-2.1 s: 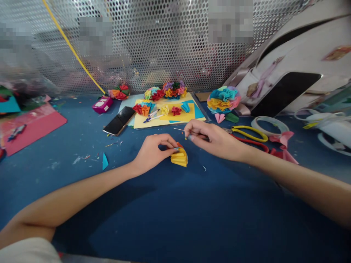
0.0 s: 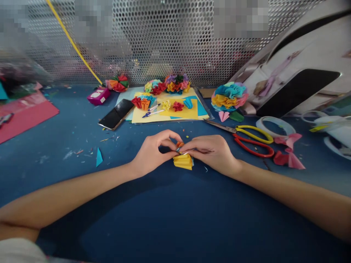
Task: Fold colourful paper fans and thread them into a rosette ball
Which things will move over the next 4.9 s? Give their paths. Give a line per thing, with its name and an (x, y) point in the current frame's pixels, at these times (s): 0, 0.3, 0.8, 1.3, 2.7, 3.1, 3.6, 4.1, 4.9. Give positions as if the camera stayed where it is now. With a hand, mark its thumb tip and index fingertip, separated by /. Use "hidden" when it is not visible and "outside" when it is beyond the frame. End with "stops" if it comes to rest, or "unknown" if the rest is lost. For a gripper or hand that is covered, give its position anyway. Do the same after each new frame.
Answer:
right hand: (184, 149)/(180, 152) (183, 149)/(181, 152) (183, 149)/(183, 153) (183, 149)/(183, 152) (187, 146)/(188, 148) (187, 146)/(188, 148) (188, 145)/(187, 147) (190, 147)/(189, 153) (188, 145)/(186, 146)

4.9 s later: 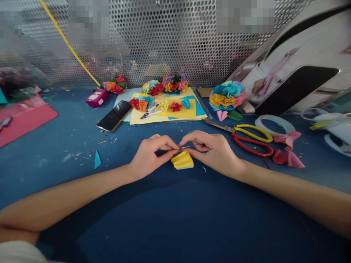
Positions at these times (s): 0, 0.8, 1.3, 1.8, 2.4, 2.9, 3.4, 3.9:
yellow, blue and orange folded paper flower cluster: (183, 159) (179, 157) (176, 153) (180, 157) (183, 158) (181, 156) stops
right hand: (185, 147)/(183, 147) (189, 145)/(188, 144) (194, 143)/(183, 146) (189, 147)/(185, 148) (188, 145)/(187, 149) (189, 146)/(189, 152) (192, 147)/(192, 158) (186, 147)/(187, 151)

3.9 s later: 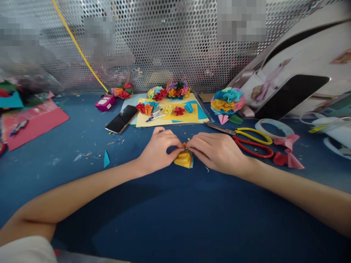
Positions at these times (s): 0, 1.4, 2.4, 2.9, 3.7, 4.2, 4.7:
left hand: (183, 148)/(182, 153) (186, 152)/(179, 156) (180, 151)/(183, 156) (182, 156)/(181, 158) (183, 154)/(184, 157) (179, 156)/(182, 158) (183, 157)/(186, 159)

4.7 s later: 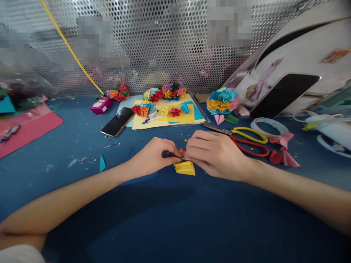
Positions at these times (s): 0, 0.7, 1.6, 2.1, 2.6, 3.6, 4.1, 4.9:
yellow, blue and orange folded paper flower cluster: (185, 164) (179, 148) (180, 149) (181, 150) (183, 150) (182, 150) (182, 148) (183, 152)
sewing needle with thread: hidden (192, 129) (192, 166) stops
left hand: (179, 159)/(183, 162) (171, 149)/(175, 149) (172, 150)/(174, 151) (175, 151)/(176, 150) (180, 154)/(176, 148) (174, 154)/(178, 154) (175, 154)/(178, 154) (171, 150)/(176, 150)
right hand: (188, 153)/(190, 159) (201, 124)/(203, 130) (192, 151)/(194, 154) (192, 151)/(194, 155) (192, 148)/(196, 153) (195, 147)/(178, 133) (192, 147)/(178, 127) (190, 149)/(180, 139)

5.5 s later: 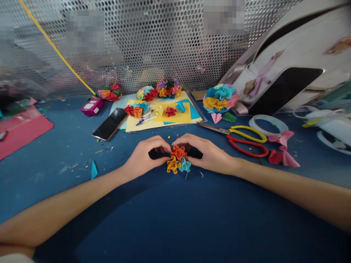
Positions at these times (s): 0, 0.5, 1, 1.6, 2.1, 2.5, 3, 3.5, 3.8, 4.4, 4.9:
yellow, blue and orange folded paper flower cluster: (178, 159) (178, 161) (178, 158) (178, 157) (178, 158) (173, 161) (175, 170) (176, 170) stops
left hand: (171, 157)/(171, 154) (171, 157)/(172, 156) (168, 156)/(169, 156) (168, 155)/(168, 155) (168, 152)/(170, 155) (168, 154)/(169, 156) (167, 162)/(170, 162) (168, 163)/(173, 163) (172, 165)/(171, 165) (169, 160)/(175, 163) (170, 159)/(176, 161)
right hand: (184, 155)/(173, 147) (184, 156)/(173, 147) (186, 150)/(175, 141) (187, 149)/(176, 141) (188, 148)/(177, 140) (185, 156)/(178, 153) (176, 164)/(180, 161) (178, 157)/(178, 158) (177, 159)/(177, 161) (175, 158)/(182, 161) (177, 158)/(183, 162)

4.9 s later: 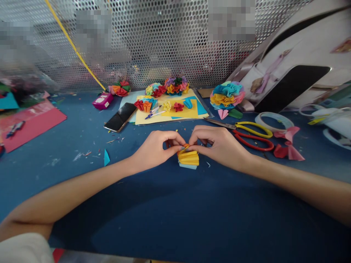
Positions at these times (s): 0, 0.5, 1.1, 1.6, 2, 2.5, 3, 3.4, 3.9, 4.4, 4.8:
yellow, blue and orange folded paper flower cluster: (188, 157) (187, 160) (187, 162) (187, 159) (187, 159) (186, 159) (187, 162) stops
left hand: (180, 146)/(186, 148) (176, 148)/(187, 150) (190, 156)/(186, 150) (179, 146)/(186, 149) (185, 153)/(184, 151) (182, 147)/(185, 147) (184, 147)/(190, 152) (187, 156)/(187, 156) (185, 150)/(185, 146) (186, 152)/(184, 151) (188, 155)/(187, 153)
right hand: (187, 145)/(193, 149) (186, 147)/(193, 150) (189, 150)/(193, 153) (187, 147)/(194, 151) (187, 149)/(194, 152) (189, 146)/(193, 151) (191, 147)/(196, 152) (189, 152)/(194, 156) stops

